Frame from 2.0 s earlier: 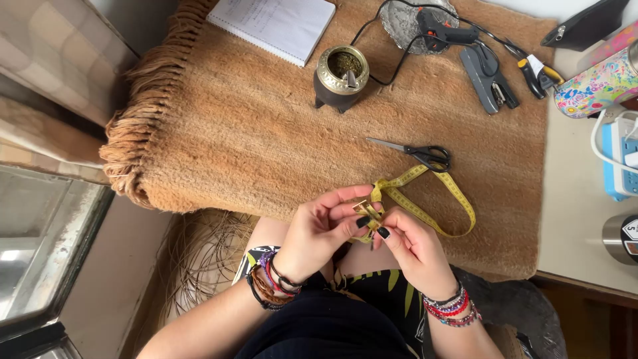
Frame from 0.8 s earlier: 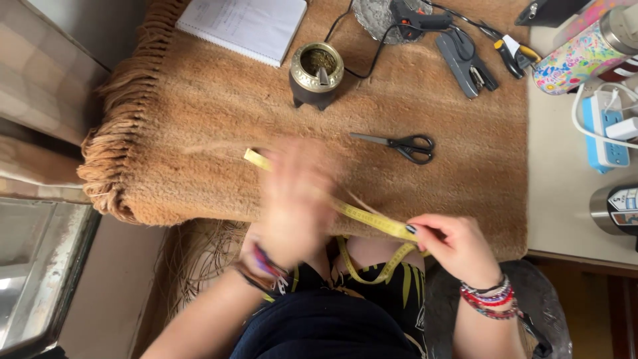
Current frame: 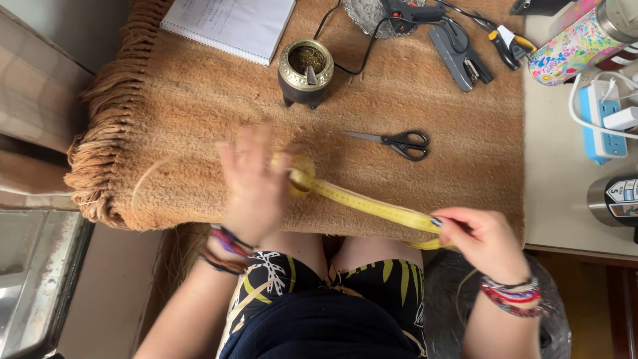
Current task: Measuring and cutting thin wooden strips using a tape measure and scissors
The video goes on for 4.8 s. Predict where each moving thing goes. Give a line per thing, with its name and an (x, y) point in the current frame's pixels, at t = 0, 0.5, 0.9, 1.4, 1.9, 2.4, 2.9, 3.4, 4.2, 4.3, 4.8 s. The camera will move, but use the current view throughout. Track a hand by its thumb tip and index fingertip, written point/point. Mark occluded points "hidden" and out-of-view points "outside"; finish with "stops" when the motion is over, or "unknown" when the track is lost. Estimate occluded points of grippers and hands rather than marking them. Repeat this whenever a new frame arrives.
yellow tape measure: (364, 204) (361, 203) (366, 215) (362, 213) (352, 213) (347, 212) (331, 225) (296, 180) (294, 175) stops
thin tan wooden strip: (359, 195) (231, 134) (226, 133) (218, 130) (223, 127) (224, 129) (224, 146) (208, 220) (366, 223) (366, 229) (364, 215)
left hand: (273, 166)/(292, 144) (324, 197)/(330, 194) (333, 227)/(350, 180) (331, 203)/(335, 205) (315, 200)/(320, 199) (308, 196)/(312, 192) (303, 194)/(307, 187) (355, 253)/(355, 252) (368, 238)/(372, 204) (369, 241)/(380, 227) (304, 195)/(293, 190)
right hand: (441, 225)/(433, 217) (440, 223)/(432, 215) (425, 226)/(418, 221) (438, 226)/(429, 221) (442, 232)/(431, 230) (440, 236)/(429, 232) (402, 249)/(395, 238) (367, 253)/(359, 247) (374, 235)/(361, 229) (372, 237)/(362, 250) (435, 242)/(421, 243)

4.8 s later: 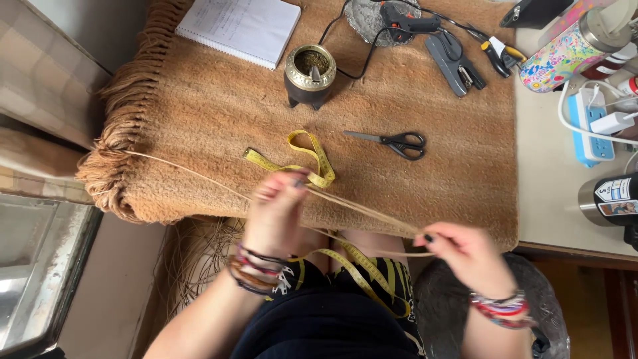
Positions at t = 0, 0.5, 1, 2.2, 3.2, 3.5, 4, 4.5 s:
thin tan wooden strip: (361, 211) (386, 250) (369, 225) (358, 232) (361, 206) (359, 206) (351, 217) (378, 244)
left hand: (304, 190)/(295, 185) (389, 262)/(389, 243) (316, 254)/(313, 210) (298, 254)/(312, 213) (367, 221)/(382, 220) (362, 215)/(368, 235) (250, 150)/(257, 153) (370, 254)/(366, 241)
right hand: (430, 239)/(416, 240) (397, 251)/(395, 254) (457, 250)/(447, 244) (418, 242)/(411, 239) (375, 215)/(361, 202) (372, 223)/(361, 191) (427, 251)/(417, 235) (395, 246)/(388, 244)

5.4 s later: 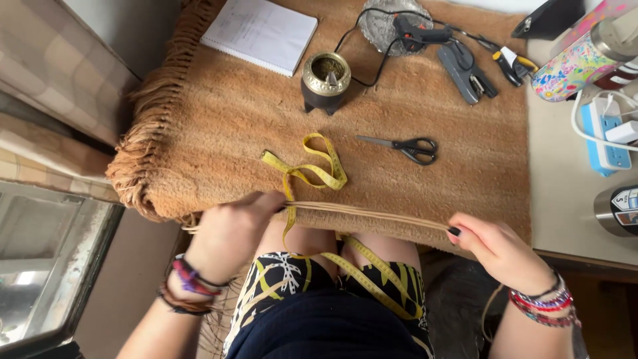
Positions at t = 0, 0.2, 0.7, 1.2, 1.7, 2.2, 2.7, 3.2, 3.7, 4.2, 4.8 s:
yellow tape measure: (309, 170) (309, 170) (309, 170) (309, 170) (309, 170) (309, 170) (314, 189) (339, 209) (361, 220) (383, 221) (378, 242)
thin tan wooden strip: (367, 212) (361, 219) (368, 231) (375, 226) (347, 220) (289, 160) (267, 160) (292, 189) (306, 190) (354, 188) (376, 227)
left hand: (261, 213)/(283, 199) (283, 241)/(297, 233) (330, 240)/(318, 234) (352, 240)/(358, 231) (332, 223)/(327, 221) (280, 183)/(283, 174) (299, 170)/(295, 169) (330, 205)/(331, 193) (325, 198)/(318, 184) (275, 178)/(280, 184) (378, 224)/(370, 222)
right hand: (456, 233)/(454, 240) (436, 240)/(428, 232) (417, 240)/(409, 231) (403, 232)/(387, 226) (367, 225)/(359, 229) (320, 167)/(311, 169) (318, 162)/(310, 163) (345, 198)/(333, 187) (396, 235)/(389, 224) (458, 243)/(451, 235) (389, 234)/(382, 234)

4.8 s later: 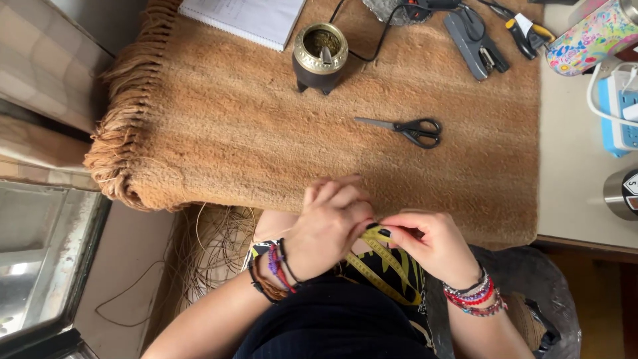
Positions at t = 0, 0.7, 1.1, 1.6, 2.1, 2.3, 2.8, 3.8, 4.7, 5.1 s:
yellow tape measure: (377, 239) (368, 243) (373, 246) (358, 240) (390, 256) (386, 255) (381, 252) (359, 250) stops
black-handled scissors: (401, 127) (401, 127) (401, 127) (401, 127) (401, 127) (401, 127) (401, 127) (401, 127) (406, 169) (389, 236)
thin tan wooden strip: (375, 223) (345, 233) (372, 240) (359, 234) (387, 247) (383, 246) (380, 243) (391, 203) (371, 177) (370, 193)
left hand: (377, 222)/(369, 219) (331, 231)/(335, 207) (346, 242)/(344, 240) (293, 226)/(312, 207) (373, 248)/(368, 249) (367, 245)/(361, 247) (361, 243)/(355, 244) (363, 206)/(367, 206) (341, 178)/(346, 174) (344, 203)/(348, 204)
right hand: (388, 230)/(381, 230) (414, 246)/(404, 244) (407, 245)/(396, 241) (429, 250)/(421, 249) (404, 246)/(392, 247) (407, 250)/(396, 247) (403, 250)/(394, 244) (430, 179)/(419, 164) (418, 195)/(415, 168) (388, 270)/(376, 252)

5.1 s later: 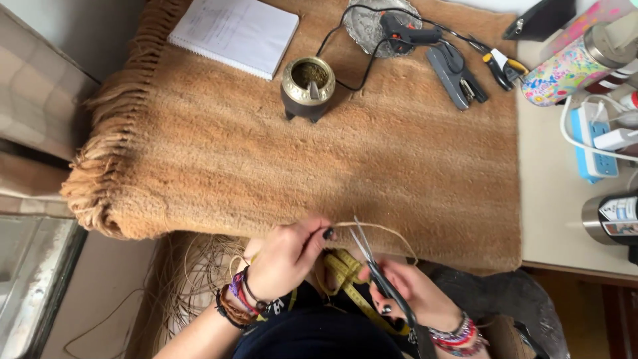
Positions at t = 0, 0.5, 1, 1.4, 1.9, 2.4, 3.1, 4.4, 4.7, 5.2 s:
black-handled scissors: (374, 267) (354, 274) (349, 280) (358, 258) (381, 196) (380, 201) stops
thin tan wooden strip: (354, 224) (364, 260) (335, 267) (335, 248) (333, 256) (345, 239) (354, 260) (370, 258) (378, 303) (355, 243)
left hand: (328, 234)/(332, 235) (332, 265)/(341, 281) (321, 281)/(328, 296) (326, 256)/(324, 272) (327, 260)/(324, 280) (348, 250)/(358, 251) (351, 257)/(362, 245) (278, 252)/(282, 246) (372, 325)/(372, 269) (245, 245)/(246, 248)
right hand: (374, 301)/(361, 282) (351, 310)/(343, 280) (341, 316)/(342, 298) (365, 292)/(349, 278) (402, 220)/(396, 194) (368, 256)/(354, 249) (359, 281)/(337, 283) (474, 282)/(464, 292) (397, 299)/(394, 306) (474, 284)/(465, 290)

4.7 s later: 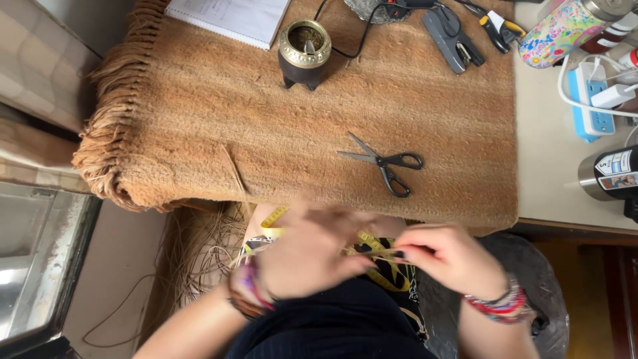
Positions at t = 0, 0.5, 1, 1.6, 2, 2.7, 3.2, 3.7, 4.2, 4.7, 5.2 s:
thin tan wooden strip: (381, 252) (358, 201) (373, 221) (381, 236) (373, 226) (369, 217) (370, 211) (381, 229) (364, 210) (358, 213) (358, 213)
left hand: (375, 265)/(375, 219) (253, 203)/(253, 206) (296, 215)/(310, 233) (347, 237)/(366, 232) (298, 228)/(307, 226) (273, 238)/(302, 213) (301, 210)/(312, 220) (375, 229)/(384, 214) (332, 209)/(325, 222) (316, 213)/(330, 212) (295, 207)/(303, 211)
right hand: (400, 251)/(397, 258) (474, 237)/(465, 244) (437, 232)/(427, 233) (409, 241)/(399, 236) (445, 234)/(435, 233) (450, 227)/(441, 230) (429, 221)/(420, 226) (388, 230)/(381, 229) (398, 217)/(389, 213) (384, 220)/(380, 203) (414, 223)/(403, 236)

